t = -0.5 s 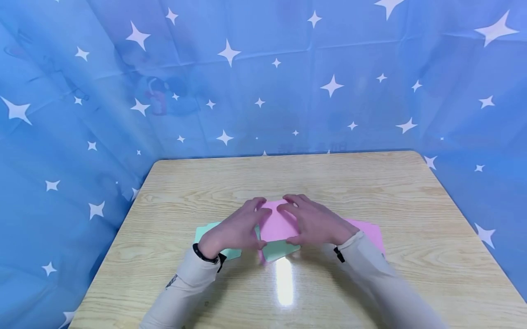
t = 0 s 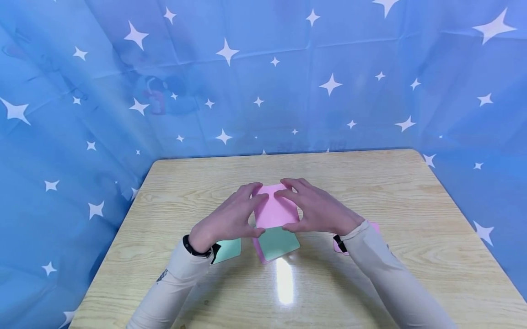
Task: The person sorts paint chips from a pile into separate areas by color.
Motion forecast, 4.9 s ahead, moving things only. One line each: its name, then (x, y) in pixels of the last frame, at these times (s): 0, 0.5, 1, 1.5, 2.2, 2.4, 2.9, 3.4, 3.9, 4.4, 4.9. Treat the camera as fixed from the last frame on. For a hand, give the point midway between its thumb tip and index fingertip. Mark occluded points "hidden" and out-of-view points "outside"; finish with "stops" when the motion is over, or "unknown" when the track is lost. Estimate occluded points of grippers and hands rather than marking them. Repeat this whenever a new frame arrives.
pink paint chip: (276, 206) (287, 194) (330, 192) (355, 214) (356, 235) (356, 236) (346, 236) stops
left hand: (272, 219) (284, 205) (326, 204) (349, 223) (346, 243) (345, 243) (336, 223) (290, 206) (276, 222) (279, 240) (282, 241)
right hand: (286, 212) (299, 204) (343, 205) (365, 225) (364, 244) (363, 245) (349, 227) (312, 216) (289, 226) (283, 235) (284, 238)

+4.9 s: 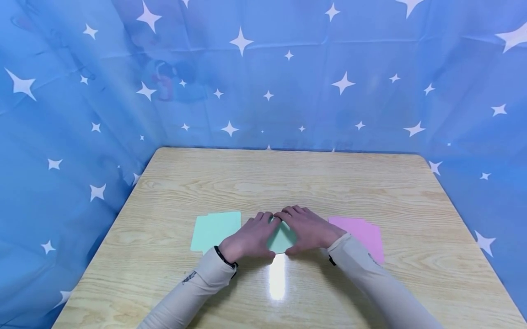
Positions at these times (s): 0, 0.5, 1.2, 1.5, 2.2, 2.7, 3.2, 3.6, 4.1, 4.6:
mint green paint chip: (281, 234) (284, 221) (279, 198) (257, 190) (213, 211) (213, 228) (216, 231) (223, 231) stops
left hand: (285, 238) (292, 231) (280, 207) (257, 200) (217, 220) (220, 235) (223, 236) (228, 234) (261, 218) (278, 233)
right hand: (287, 234) (291, 229) (289, 207) (267, 199) (224, 217) (226, 233) (227, 236) (237, 226) (280, 215) (281, 226)

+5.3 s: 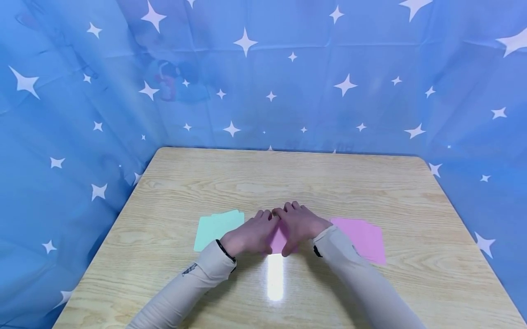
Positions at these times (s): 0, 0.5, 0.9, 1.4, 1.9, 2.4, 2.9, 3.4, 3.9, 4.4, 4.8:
pink paint chip: (278, 235) (278, 237) (279, 238) (278, 219) (277, 195) (280, 187) (307, 176) (352, 188) (365, 209) (362, 228) (360, 234)
left hand: (283, 236) (283, 240) (283, 243) (280, 227) (274, 206) (276, 197) (301, 184) (343, 198) (358, 219) (351, 237) (347, 242)
right hand: (284, 234) (285, 237) (284, 240) (287, 222) (285, 202) (288, 195) (314, 184) (359, 197) (373, 218) (363, 235) (360, 240)

